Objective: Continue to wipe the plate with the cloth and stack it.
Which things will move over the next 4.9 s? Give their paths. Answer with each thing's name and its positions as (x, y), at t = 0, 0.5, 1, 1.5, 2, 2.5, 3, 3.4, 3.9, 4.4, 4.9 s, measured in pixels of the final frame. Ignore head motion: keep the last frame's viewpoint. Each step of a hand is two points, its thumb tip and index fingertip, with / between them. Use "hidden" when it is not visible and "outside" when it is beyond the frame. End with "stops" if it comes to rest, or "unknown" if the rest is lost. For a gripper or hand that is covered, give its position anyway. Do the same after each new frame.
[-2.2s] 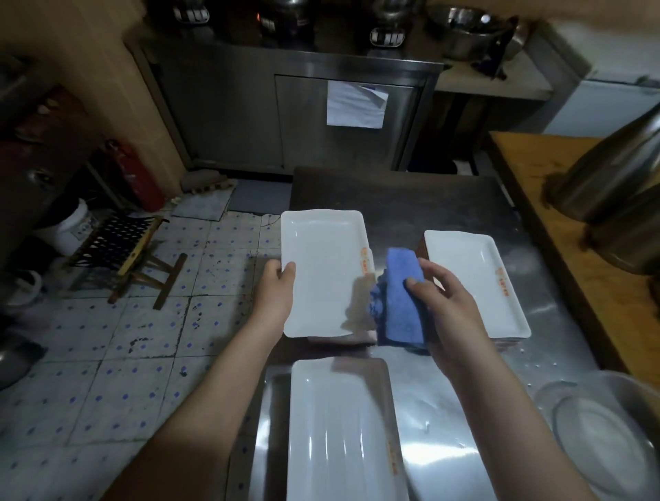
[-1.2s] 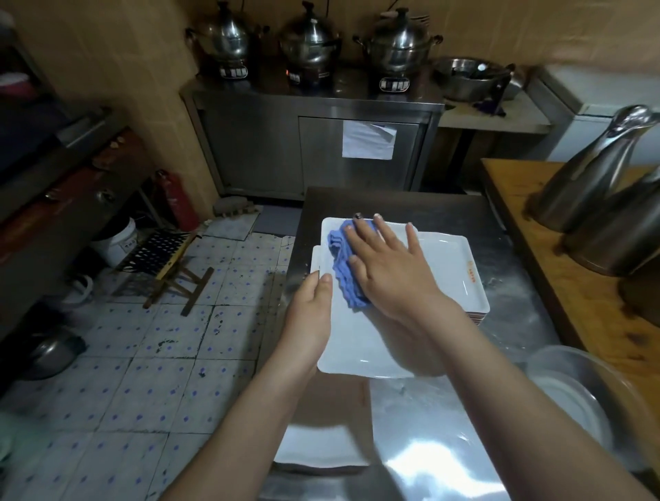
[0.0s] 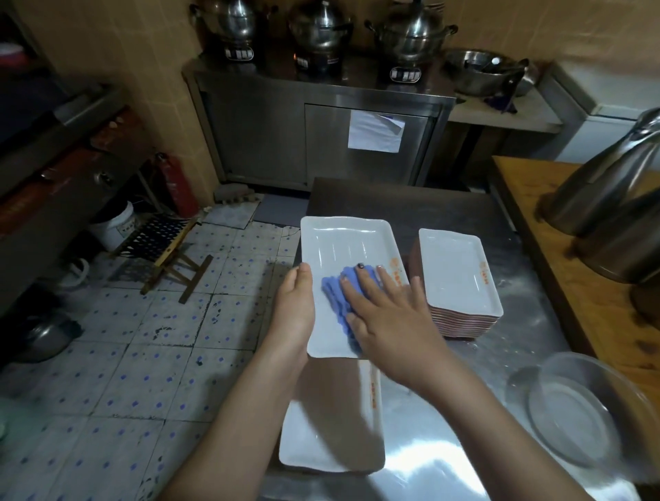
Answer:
blue cloth: (345, 300) (363, 287) (352, 240) (322, 293) (352, 273) (341, 295) (352, 299) (356, 333) (405, 374) (403, 385) (387, 349)
white rectangular plate: (353, 285) (350, 292) (364, 302) (351, 283) (346, 284) (334, 290) (336, 303) (335, 329) (337, 376) (335, 372) (337, 396)
left hand: (305, 260)/(321, 260) (307, 263)/(328, 272) (313, 273)/(330, 274) (296, 260)/(317, 272) (298, 255)/(318, 266) (291, 263)/(309, 272) (288, 277)/(305, 285) (288, 307)/(307, 318) (289, 368)/(305, 386) (294, 371)/(292, 387) (304, 352)/(289, 340)
right hand: (352, 306)/(343, 266) (365, 290)/(365, 254) (352, 248)/(350, 218) (321, 308)/(319, 262) (350, 282)/(367, 246) (345, 304)/(345, 274) (358, 296)/(364, 282) (365, 322)/(361, 310) (411, 358)/(418, 343) (410, 369)/(407, 354) (392, 333)/(386, 322)

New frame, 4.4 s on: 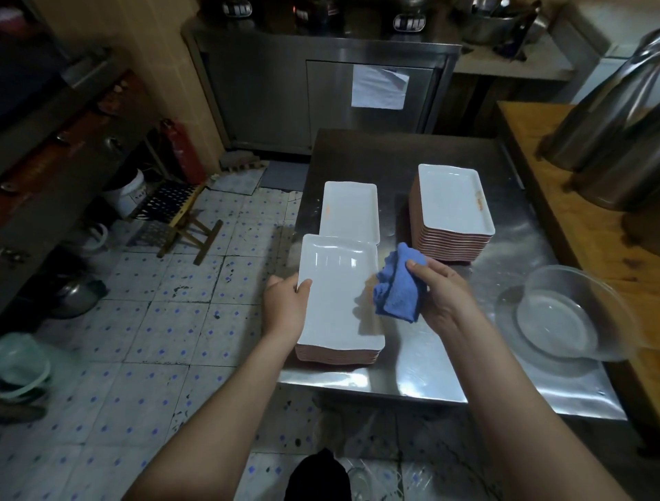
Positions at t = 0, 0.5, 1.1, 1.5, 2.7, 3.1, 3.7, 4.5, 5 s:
blue cloth: (399, 283) (386, 258) (379, 213) (387, 222) (375, 223) (379, 249) (378, 208) (394, 255) (391, 266)
white rectangular plate: (340, 291) (343, 314) stops
white rectangular plate: (350, 212) (350, 212) (350, 212) (343, 195) (385, 192) (440, 237) (406, 251) (377, 240) (373, 252)
left hand: (303, 278)/(302, 294) (312, 267)/(298, 261) (334, 215)/(323, 216) (319, 208)/(317, 214) (344, 193)/(360, 192) (374, 214)/(385, 208) (352, 218)/(364, 217) (334, 220)/(354, 226) (328, 229)/(350, 234)
right hand: (405, 267)/(403, 259) (389, 242)/(385, 237) (381, 202)/(377, 198) (388, 209)/(387, 208) (379, 202)/(389, 168) (383, 234)/(373, 196) (382, 190)/(377, 161) (396, 249)/(394, 217) (390, 260)/(395, 231)

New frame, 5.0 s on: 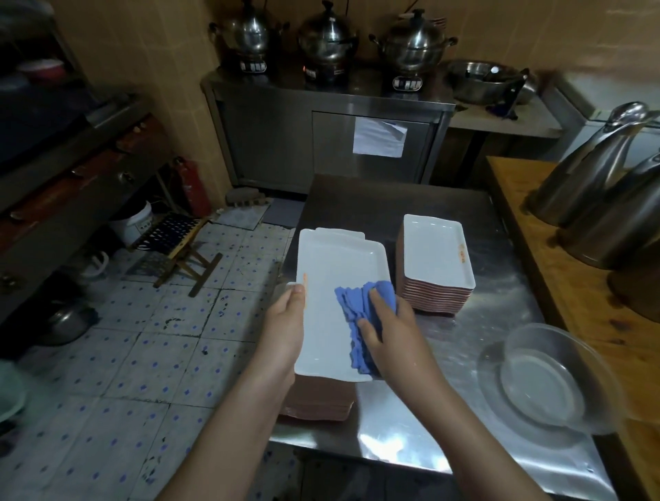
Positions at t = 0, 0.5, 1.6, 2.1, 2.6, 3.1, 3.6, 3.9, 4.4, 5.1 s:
blue cloth: (362, 318) (371, 297) (375, 318) (373, 284) (370, 270) (375, 281) (399, 267) (468, 284) (639, 347) outside
white rectangular plate: (341, 305) (340, 307) (315, 343) (313, 327) stops
white rectangular plate: (340, 233) (340, 233) (340, 233) (340, 233) (340, 233) (326, 233) (337, 200) (411, 214) (566, 257) (625, 244)
left hand: (297, 280)/(317, 286) (297, 284)/(317, 289) (280, 329)/(280, 333) (290, 266)/(286, 265) (319, 256)/(308, 258) (308, 241)/(306, 249) (308, 202)/(305, 213) (368, 206)/(374, 225) (497, 236)/(503, 256) (542, 230)/(551, 236)
right hand: (360, 313)/(368, 283) (374, 293)/(382, 271) (379, 291)/(380, 284) (376, 264)/(376, 256) (373, 255)/(374, 249) (381, 267)/(381, 262) (405, 248)/(406, 242) (469, 262)/(473, 256) (639, 319)/(655, 312) outside

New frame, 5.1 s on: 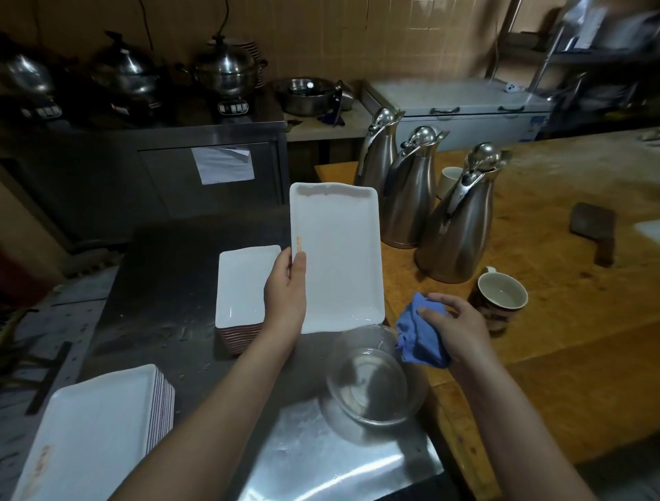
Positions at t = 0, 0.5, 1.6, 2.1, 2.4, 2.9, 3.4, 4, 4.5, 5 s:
blue cloth: (422, 332) (422, 335) (422, 335) (428, 332) (380, 308) (101, 387) outside outside (31, 396) (18, 417)
white rectangular plate: (336, 258) (341, 250) (352, 272) (349, 293) (309, 306) (113, 358) outside outside outside outside
left hand: (300, 252)/(312, 254) (306, 248)/(311, 240) (316, 268)/(322, 260) (309, 278)/(323, 288) (265, 292)/(278, 296) (68, 350)/(94, 348) outside outside outside outside
right hand: (418, 305)/(425, 293) (418, 308)/(426, 296) (417, 308)/(423, 293) (431, 304)/(434, 289) (379, 279)/(385, 253) (93, 360)/(95, 319) outside outside (18, 384)/(35, 336) (8, 410)/(27, 356)

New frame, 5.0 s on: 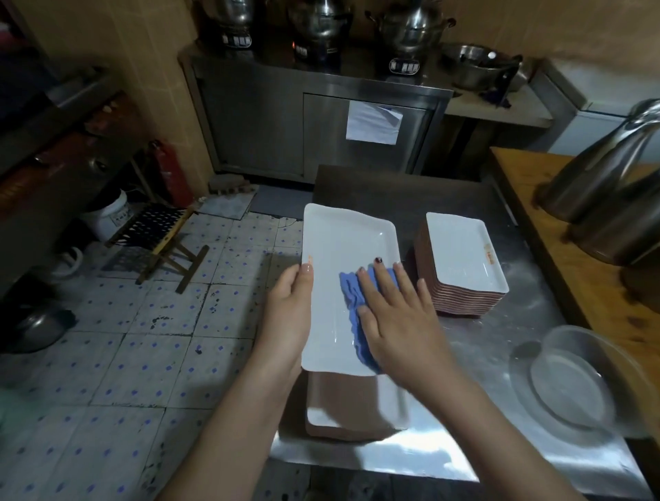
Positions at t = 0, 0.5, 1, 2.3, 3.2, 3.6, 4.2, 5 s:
blue cloth: (360, 305) (324, 299) (381, 259) (381, 276) (369, 297) (433, 310) (430, 330) (415, 331)
white rectangular plate: (350, 289) (359, 283) (353, 286) (355, 306) (346, 314) (354, 352) (360, 353) (351, 340)
left hand: (307, 257)/(326, 268) (305, 254)/(324, 257) (300, 257)/(320, 263) (306, 274)/(323, 281) (301, 281)/(318, 289) (309, 317)/(326, 325) (319, 335)/(321, 353) (324, 341)/(317, 325)
right hand: (362, 298)/(362, 258) (320, 306)/(314, 261) (383, 257)/(389, 223) (378, 282)/(383, 250) (377, 311)/(374, 283) (434, 302)/(455, 280) (424, 315)/(434, 304) (423, 317)/(414, 313)

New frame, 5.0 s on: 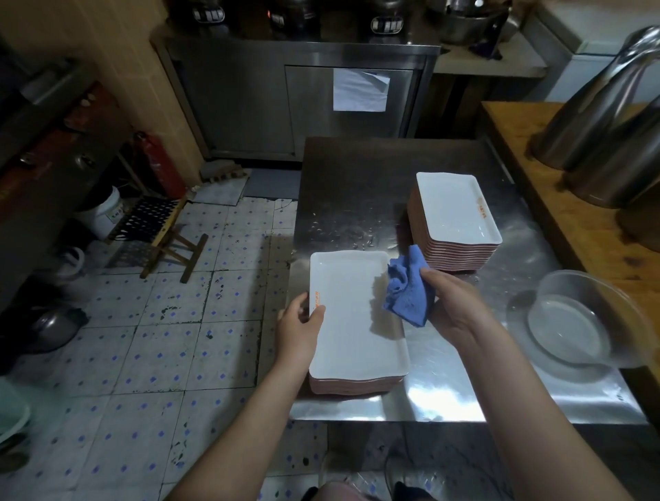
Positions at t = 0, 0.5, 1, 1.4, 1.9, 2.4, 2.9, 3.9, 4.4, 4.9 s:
blue cloth: (408, 286) (434, 273) (500, 247) (532, 228) (508, 232) (514, 230) (561, 229) outside outside (605, 240)
white rectangular plate: (457, 208) (457, 208) (457, 208) (457, 208) (457, 208) (445, 193) (484, 202) outside outside (608, 236)
left hand: (321, 304)/(313, 291) (317, 267)/(306, 257) (377, 203)/(370, 193) (442, 199)/(432, 190) (425, 212)/(413, 209) (406, 192)/(407, 195) (437, 195)/(436, 197) (622, 179)/(645, 165) (593, 194)/(603, 185) (549, 230)/(561, 230)
right hand: (416, 272)/(407, 270) (436, 261)/(428, 257) (502, 232)/(490, 235) (526, 214)/(529, 215) (503, 220)/(498, 226) (508, 214)/(506, 219) (557, 207)/(555, 212) outside outside (609, 219)/(600, 215)

